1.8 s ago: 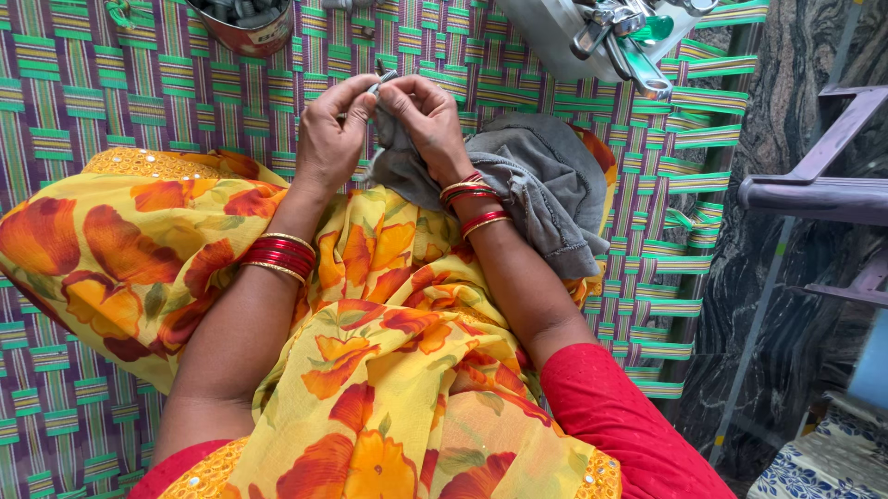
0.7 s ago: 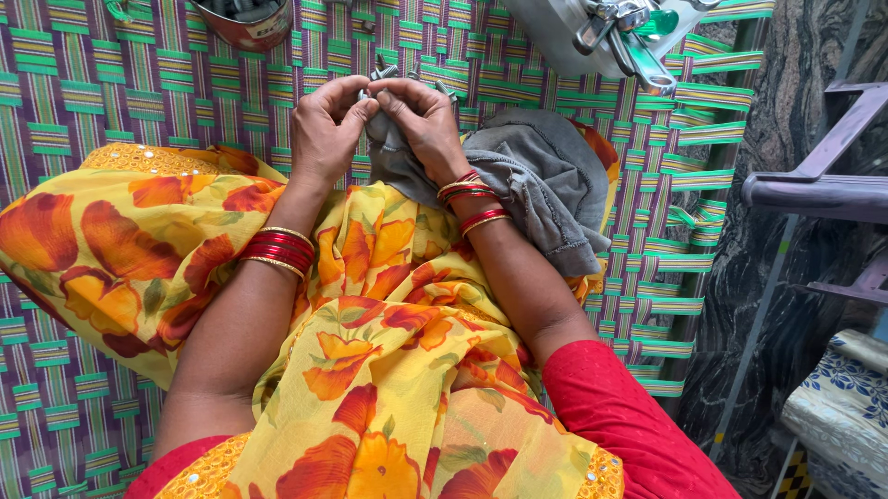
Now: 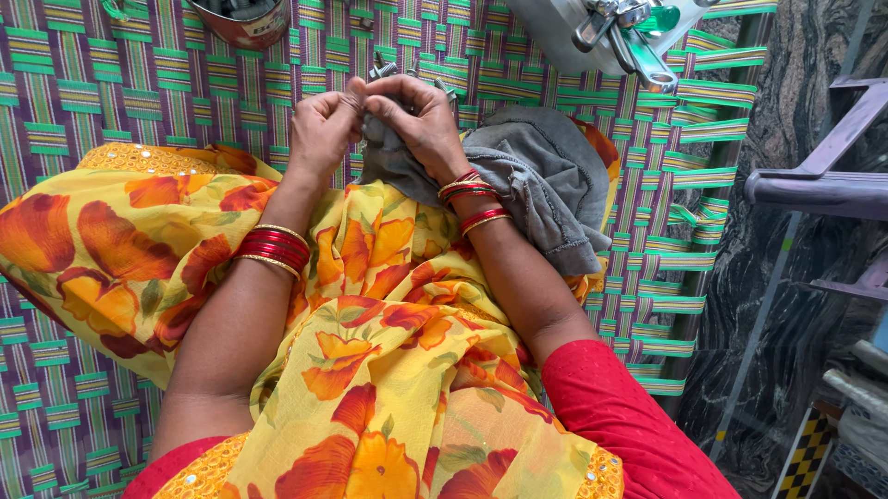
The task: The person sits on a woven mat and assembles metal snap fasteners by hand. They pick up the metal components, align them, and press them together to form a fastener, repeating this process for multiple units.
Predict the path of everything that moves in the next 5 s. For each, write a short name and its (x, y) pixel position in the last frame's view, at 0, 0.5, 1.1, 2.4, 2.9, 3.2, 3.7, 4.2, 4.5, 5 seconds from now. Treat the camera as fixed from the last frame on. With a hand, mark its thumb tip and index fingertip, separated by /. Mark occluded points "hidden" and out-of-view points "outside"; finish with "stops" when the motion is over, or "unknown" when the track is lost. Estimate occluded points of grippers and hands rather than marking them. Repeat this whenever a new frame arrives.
silver metal bolt: (361, 103) (369, 105) (361, 93) (382, 105) (298, 32) hidden hidden hidden hidden hidden
silver metal bolt: (386, 69) (386, 69) (386, 69) (386, 69) (386, 69) (386, 69) (386, 69) (384, 74) (368, 82) (367, 144)
left hand: (360, 84)/(363, 122) (374, 98)/(372, 88) (365, 94)/(362, 92) (395, 116)/(385, 93) (312, 41)/(290, 41) (240, 9)/(226, 23) (379, 77)/(370, 46) (381, 89)/(377, 68) (369, 96)/(362, 73) (369, 157)/(362, 129)
right hand: (372, 104)/(368, 93) (376, 99)/(374, 94) (390, 86)/(393, 72) (398, 84)/(398, 86) (358, 165)/(357, 160) (361, 187)/(362, 179) (362, 189)/(362, 180) (358, 190)/(356, 180) (367, 190)/(359, 181) (385, 134)/(380, 124)

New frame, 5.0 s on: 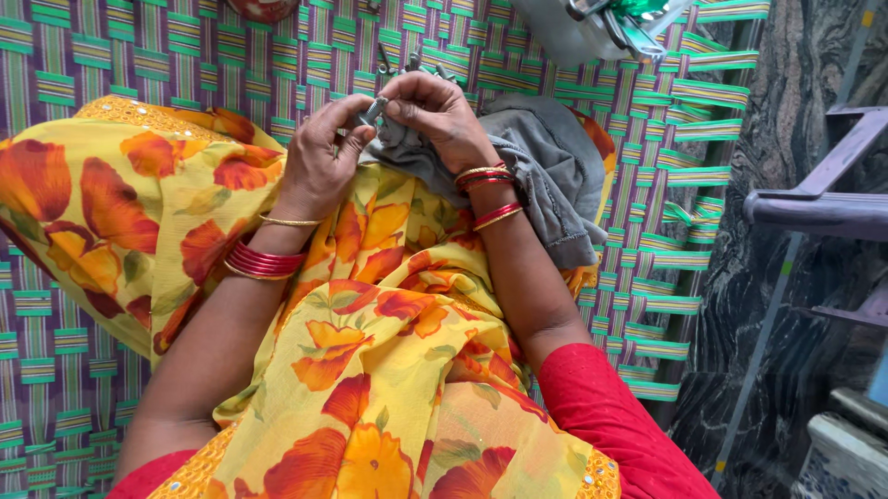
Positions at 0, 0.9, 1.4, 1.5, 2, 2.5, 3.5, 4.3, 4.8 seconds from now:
silver metal bolt: (373, 111) (351, 103) (353, 95) (351, 81) (343, 80) (358, 104) stops
left hand: (374, 127)/(370, 98) (361, 113)/(344, 96) (342, 86)/(346, 77) (336, 73)/(342, 66) (347, 87)/(355, 84) (355, 111)/(357, 100) (356, 102)/(354, 104) (358, 103)/(360, 94) (354, 94)/(355, 95)
right hand: (392, 107)/(387, 96) (359, 96)/(353, 92) (353, 111)/(355, 93) (354, 96)/(365, 83) (361, 86)/(359, 77) (369, 116)/(364, 104) (376, 107)/(374, 95) (380, 103)/(378, 92) (373, 105)/(371, 92)

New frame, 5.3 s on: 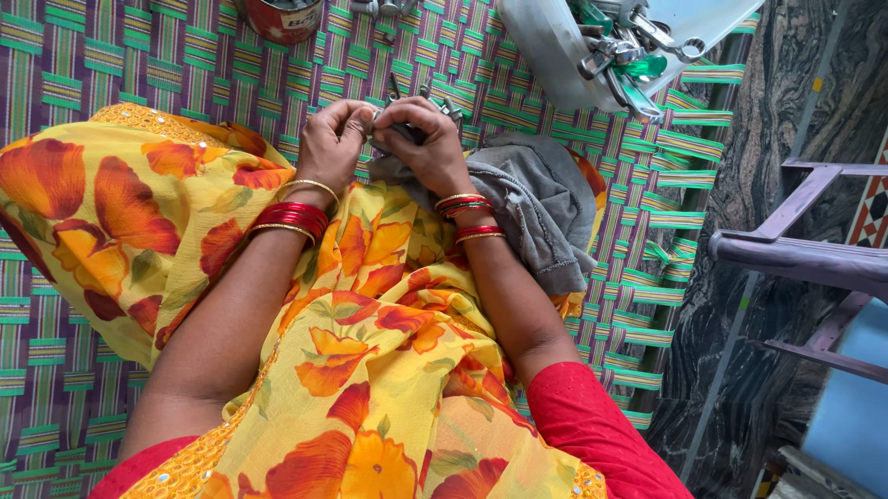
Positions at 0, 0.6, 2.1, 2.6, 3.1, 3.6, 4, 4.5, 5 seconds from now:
silver metal bolt: (373, 116) (361, 112) (352, 113) (368, 127) (374, 123) (390, 133) (376, 114) hidden hidden
left hand: (370, 110)/(374, 114) (350, 96)/(364, 112) (340, 100)/(351, 108) (377, 129)/(367, 126) (369, 116)/(365, 123) (382, 128)/(386, 125) (378, 119)/(372, 109) (293, 12)/outside outside
right hand: (380, 137)/(382, 126) (385, 125)/(387, 104) (406, 105)/(408, 95) (391, 118)/(394, 111) (387, 121)/(386, 118) (390, 111)/(388, 113) (390, 124)/(383, 109) (355, 184)/(355, 178) (357, 193)/(350, 189)

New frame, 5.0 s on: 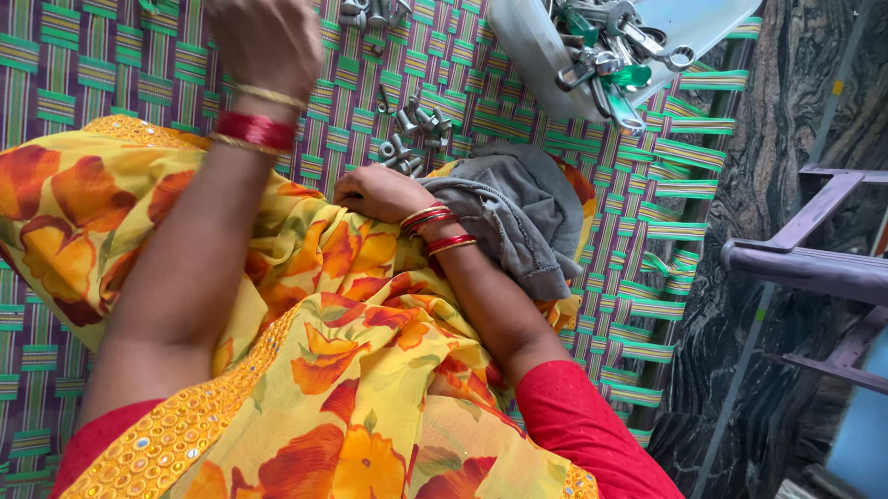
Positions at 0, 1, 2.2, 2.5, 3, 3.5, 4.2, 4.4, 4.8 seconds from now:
silver metal bolt: hidden (377, 113) (366, 142) (372, 143) (364, 145) (364, 135) (364, 137) (360, 136) (373, 139)
left hand: (295, 9)/(284, 12) (368, 118)/(376, 102) (365, 148)/(365, 144) (365, 148)/(363, 137) (354, 150)/(353, 136) (350, 126)/(358, 142) (350, 129)/(352, 151) (344, 124)/(351, 162) (362, 138)/(366, 167)
right hand: (344, 205)/(338, 202) (335, 203)/(330, 197) (376, 142)/(370, 131) (385, 144)/(378, 135) (368, 139)/(369, 128) (367, 149)/(361, 116) (365, 147)/(358, 121) (368, 152)/(359, 121) (391, 120)/(385, 116)

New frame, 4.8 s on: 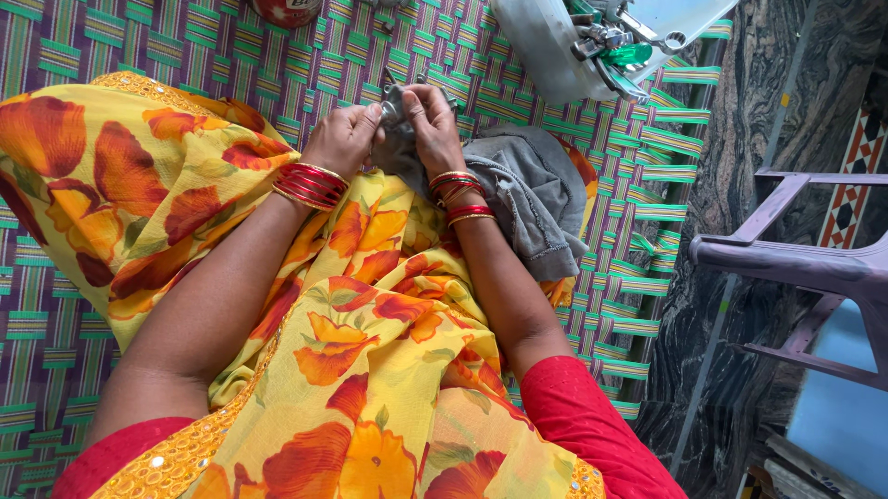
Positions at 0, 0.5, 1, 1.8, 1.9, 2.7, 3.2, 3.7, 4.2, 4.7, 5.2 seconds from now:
silver metal bolt: (386, 109) (382, 108) (378, 106) (373, 116) (378, 116) (367, 111) (379, 115) (382, 126) hidden hidden hidden
thin dark screw: (388, 76) (388, 76) (388, 76) (388, 76) (388, 76) (388, 76) (388, 76) (388, 76) (388, 76) (388, 76) (390, 51)
left hand: (376, 106)/(377, 139) (380, 111)/(377, 117) (389, 135)/(369, 128) (372, 126)/(383, 101) (372, 127)/(379, 101) (369, 122)/(365, 96) (377, 123)/(373, 99) (385, 133)/(383, 110) (368, 101)/(367, 98) outside (383, 54)/(386, 52)
right hand: (405, 90)/(398, 87) (391, 108)/(388, 110) (388, 119)/(378, 109) (391, 111)/(381, 127) (405, 98)/(394, 111) (390, 113)/(381, 107) (395, 109)/(388, 100) (394, 112)/(391, 118) (372, 126)/(366, 137) (347, 159)/(350, 158) (347, 154)/(345, 150)

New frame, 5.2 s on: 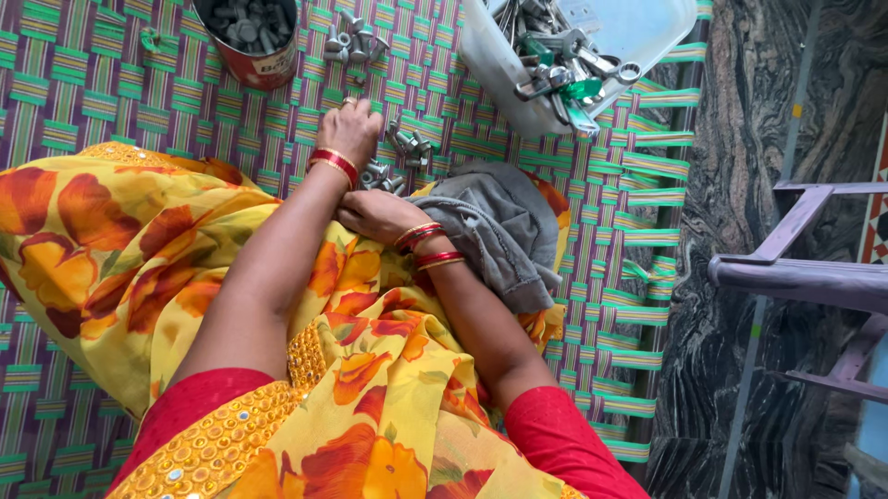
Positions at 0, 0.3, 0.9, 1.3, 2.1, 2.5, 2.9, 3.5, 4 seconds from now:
thin dark screw: (370, 128) (368, 114) (368, 164) (374, 167) (368, 164) (370, 160) (360, 169) hidden hidden
left hand: (368, 127)/(372, 125) (361, 119)/(360, 113) (362, 175)/(364, 165) (367, 174)/(370, 172) (364, 165)/(361, 166) (370, 171)/(361, 174) (351, 154)/(358, 183) (351, 152)/(364, 180) (371, 163)/(367, 180)
right hand: (335, 218)/(335, 214) (343, 224)/(336, 217) (379, 165)/(372, 156) (385, 163)/(379, 156) (392, 152)/(392, 142) (381, 156)/(377, 155) (370, 170)/(365, 152) (367, 167)/(361, 151) (391, 152)/(381, 150)

